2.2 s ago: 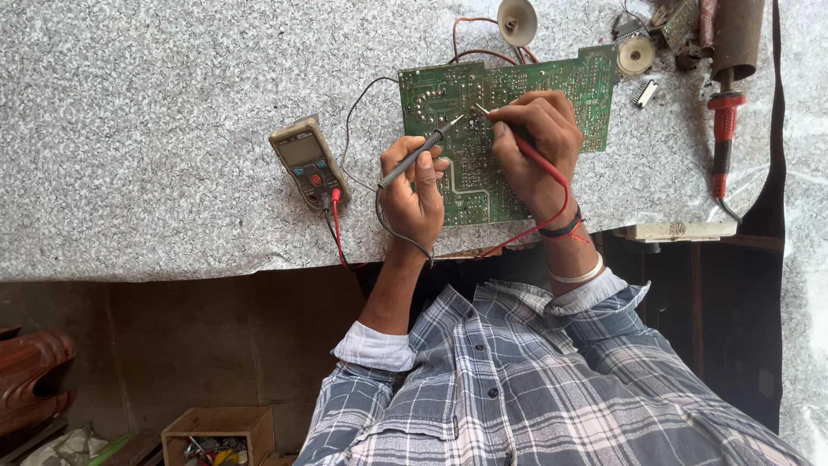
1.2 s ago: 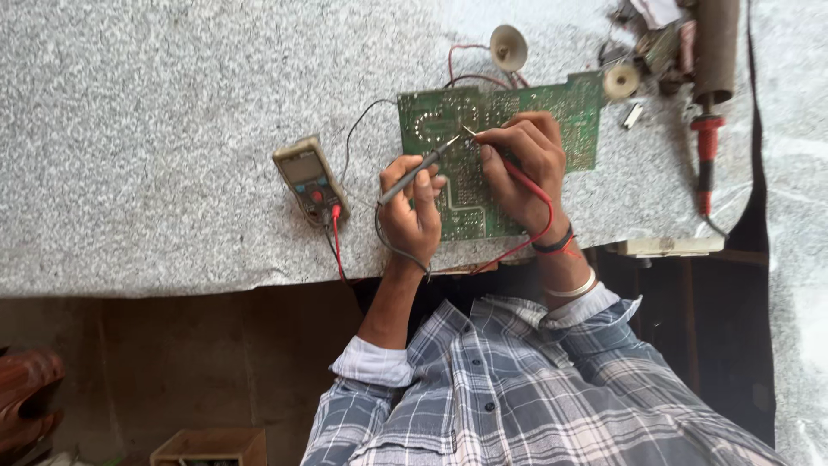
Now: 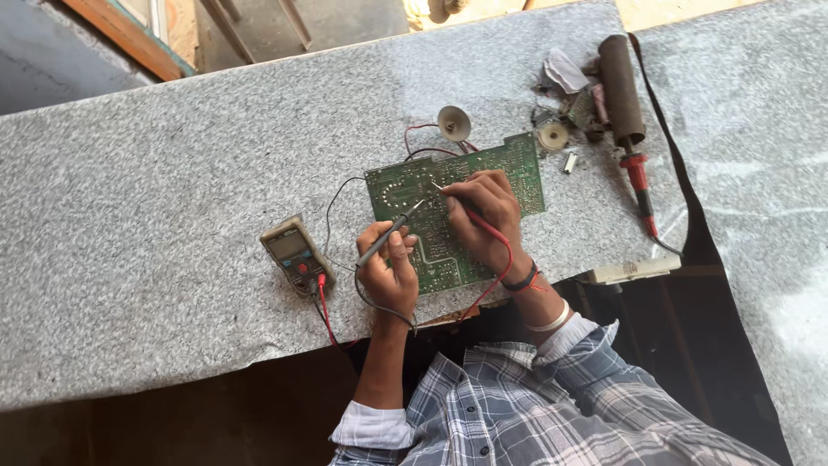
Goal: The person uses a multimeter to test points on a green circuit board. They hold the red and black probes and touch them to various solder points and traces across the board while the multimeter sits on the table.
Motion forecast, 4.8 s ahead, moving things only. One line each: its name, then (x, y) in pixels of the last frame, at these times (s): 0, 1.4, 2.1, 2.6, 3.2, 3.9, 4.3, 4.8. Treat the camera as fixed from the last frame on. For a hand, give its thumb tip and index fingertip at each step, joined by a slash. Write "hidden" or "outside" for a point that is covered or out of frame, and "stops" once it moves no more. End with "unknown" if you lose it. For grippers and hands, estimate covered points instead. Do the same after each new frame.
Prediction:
right hand: (450, 202)/(446, 191) (454, 191)/(461, 177) (462, 195)/(460, 184) (459, 195)/(459, 183) (457, 197)/(459, 187) (463, 201)/(464, 195) stops

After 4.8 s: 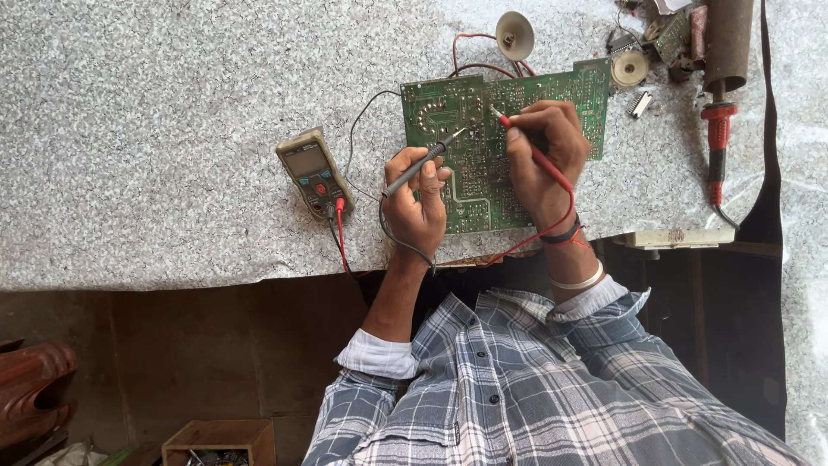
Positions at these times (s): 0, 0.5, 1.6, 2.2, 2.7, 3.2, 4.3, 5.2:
red multimeter probe: (534, 151) (525, 151) (515, 155) (521, 146) (520, 153) (517, 155) (523, 153) (524, 153)
right hand: (515, 132)/(515, 128) (501, 135)/(500, 125) (495, 134)/(493, 122) (501, 130)/(501, 119) (498, 135)/(499, 122) (495, 136)/(497, 122) (501, 133)/(502, 124) (505, 132)/(508, 123)

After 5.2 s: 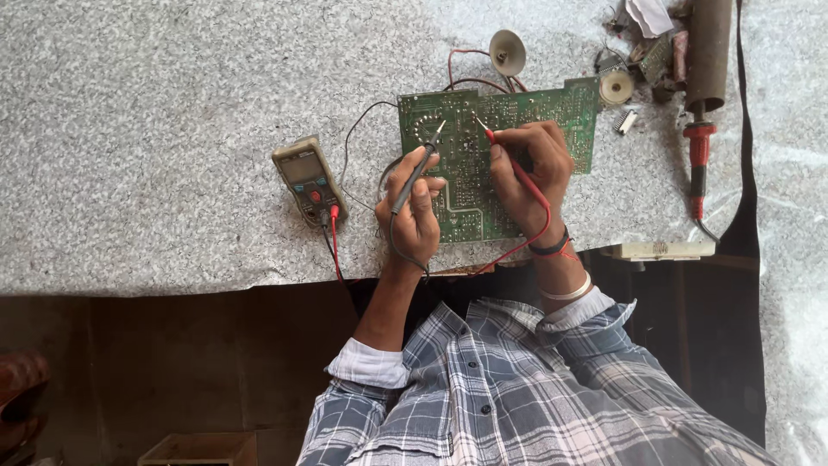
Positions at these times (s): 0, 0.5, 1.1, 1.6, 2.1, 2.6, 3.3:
black multimeter probe: (417, 171) (416, 170) (420, 178) (428, 175) (433, 180) (431, 177) (422, 177)
left hand: (419, 181)/(420, 151) (417, 181)/(418, 151) (427, 177)/(427, 160) (439, 175)/(436, 153) (442, 175)/(441, 160) (440, 177)/(437, 159) (427, 175)/(429, 157)
right hand: (497, 145)/(500, 137) (499, 147)/(499, 142) (502, 153)/(501, 145) (497, 157)/(496, 148) (496, 154)/(495, 144) (496, 157)/(495, 150) (491, 160)/(490, 152)

